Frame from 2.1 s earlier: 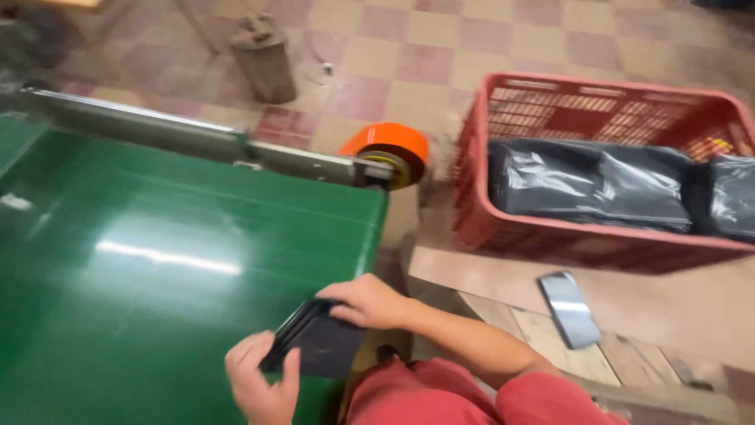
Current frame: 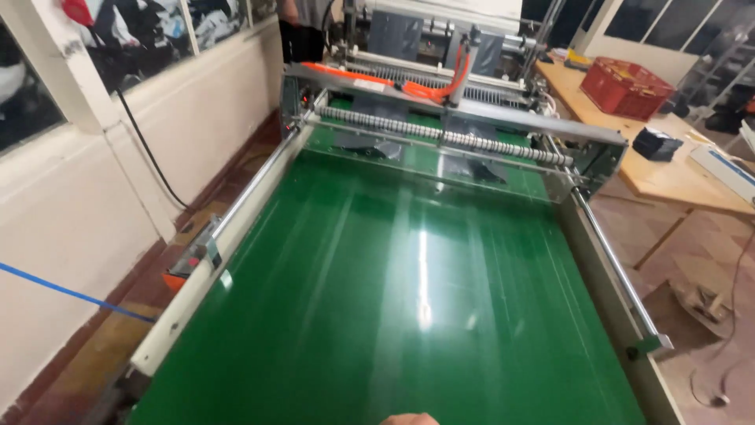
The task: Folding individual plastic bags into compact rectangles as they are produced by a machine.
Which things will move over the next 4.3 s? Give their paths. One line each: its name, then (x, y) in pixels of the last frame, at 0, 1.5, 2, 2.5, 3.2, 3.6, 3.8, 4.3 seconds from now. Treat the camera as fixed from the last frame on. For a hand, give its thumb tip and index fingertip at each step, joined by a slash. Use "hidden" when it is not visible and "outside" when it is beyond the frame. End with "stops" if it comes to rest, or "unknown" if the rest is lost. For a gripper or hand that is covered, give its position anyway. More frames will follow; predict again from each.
black plastic bag: (370, 139) (370, 139) (370, 139) (370, 139) (322, 302) stops

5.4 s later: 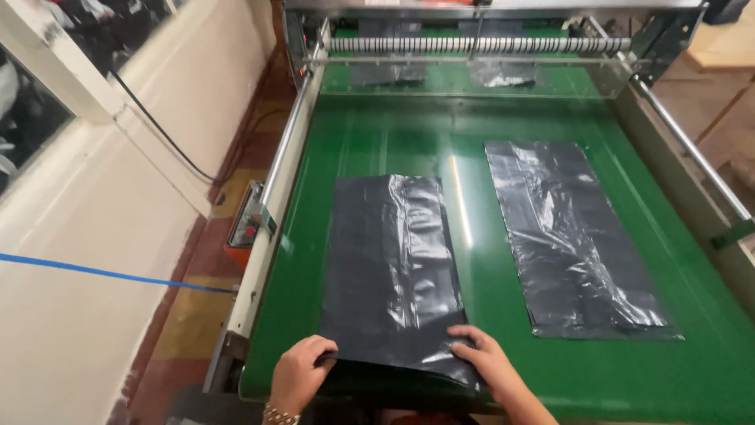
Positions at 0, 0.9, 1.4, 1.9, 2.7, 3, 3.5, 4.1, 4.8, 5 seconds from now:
black plastic bag: (395, 279) (395, 262) (392, 255) (391, 275) (393, 281) (390, 280) (412, 306) (395, 312) stops
left hand: (332, 356)/(336, 352) (354, 222)/(348, 217) (416, 277)/(405, 249) (311, 248)/(341, 259) (383, 295)/(371, 261) (350, 311)/(346, 305) (371, 296)/(374, 298) (516, 282)/(506, 261) (606, 325)/(601, 286) (608, 360)/(599, 307)
right hand: (453, 347)/(450, 330) (434, 224)/(445, 205) (427, 228)/(434, 219) (442, 290)/(438, 285) (388, 293)/(401, 260) (402, 300)/(403, 267) (417, 330)/(413, 330) (639, 318)/(649, 312) (628, 310)/(644, 318) (649, 292)/(664, 281)

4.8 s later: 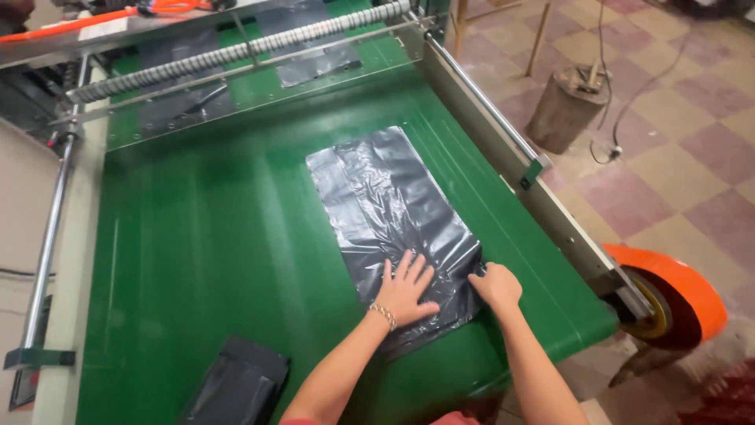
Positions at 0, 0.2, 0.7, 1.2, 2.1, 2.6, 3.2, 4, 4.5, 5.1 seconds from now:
left hand: (440, 310)/(431, 270) (448, 345)/(432, 293) (385, 359)/(387, 347) (430, 313)/(423, 289) (385, 230)/(387, 217) (454, 295)/(460, 285) (402, 345)/(406, 330) (385, 346)/(390, 328) (411, 309)/(408, 306) (417, 318)/(414, 312)
right hand: (468, 276)/(485, 275) (472, 259)/(485, 240) (489, 293)/(489, 266) (471, 262)/(469, 238) (439, 270)/(442, 254) (494, 294)/(493, 289) (477, 235)/(482, 243) (441, 189)/(446, 186) unknown

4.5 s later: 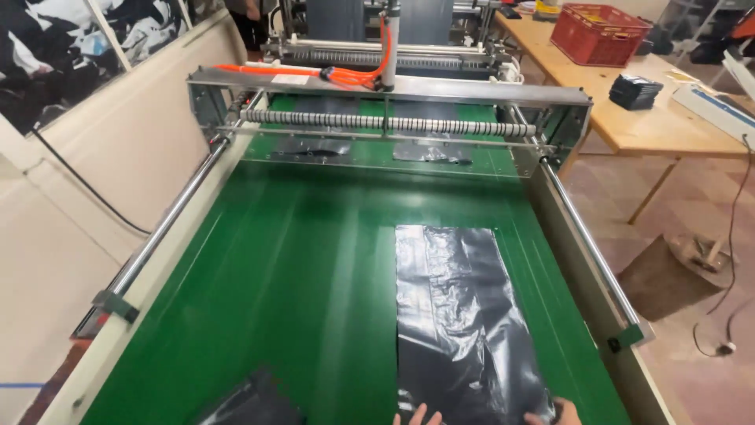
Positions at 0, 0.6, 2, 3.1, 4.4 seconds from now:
black plastic bag: (251, 404) (251, 404) (251, 404) (251, 404) outside
black plastic bag: (462, 325) (461, 336) (465, 331) (430, 363) outside
left hand: (442, 423)/(440, 418) outside outside (379, 310)/(369, 298) outside

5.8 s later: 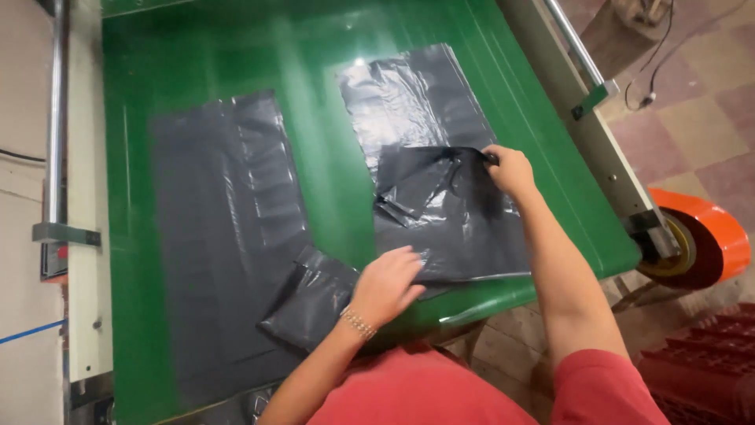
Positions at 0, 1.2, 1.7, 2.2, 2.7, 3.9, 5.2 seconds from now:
black plastic bag: (451, 215) (447, 244) (449, 247) (486, 262) (498, 261) (388, 287) (353, 274)
black plastic bag: (230, 242) (230, 242) (230, 242) (230, 242) (230, 242) (230, 242) (214, 242)
left hand: (419, 286)/(417, 266) (373, 225)/(370, 222) (407, 277)/(398, 277) (485, 264)/(469, 274) (477, 232)/(466, 227) (305, 266)/(297, 266) (269, 363)/(251, 317)
right hand: (486, 166)/(480, 156) (508, 267)/(493, 257) (498, 274)/(491, 258) (453, 303)/(453, 297) (510, 280)/(506, 277) (412, 284)/(415, 270) (312, 309)/(317, 286)

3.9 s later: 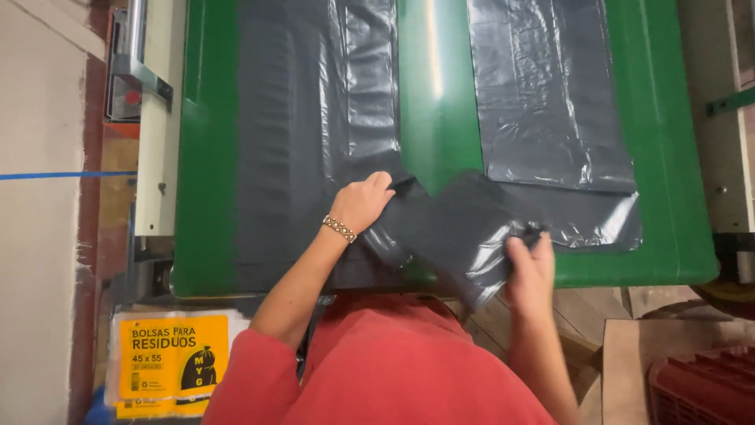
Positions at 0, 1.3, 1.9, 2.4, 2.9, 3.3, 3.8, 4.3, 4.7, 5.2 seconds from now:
black plastic bag: (478, 236) (450, 212) stops
black plastic bag: (316, 130) (313, 138) (315, 148) (315, 131) (329, 91) (324, 80) (319, 75) (325, 80) (322, 109) (321, 110)
left hand: (392, 192)/(382, 188) (340, 276)/(328, 227) (343, 298)/(326, 232) (240, 252)/(250, 242) (242, 35)/(240, 42) (259, 50)/(235, 54) (321, 112)/(290, 74) (253, 57)/(292, 58) (250, 107)/(227, 83) (255, 143)/(259, 136)
right hand: (508, 240)/(516, 227) (398, 237)/(408, 215) (371, 218)/(380, 219) (395, 214)/(411, 184) (396, 67)/(397, 64) (369, 46)/(397, 30) (363, 40)/(394, 37) (370, 41)/(372, 30) (403, 96)/(381, 79) (393, 122)/(383, 113)

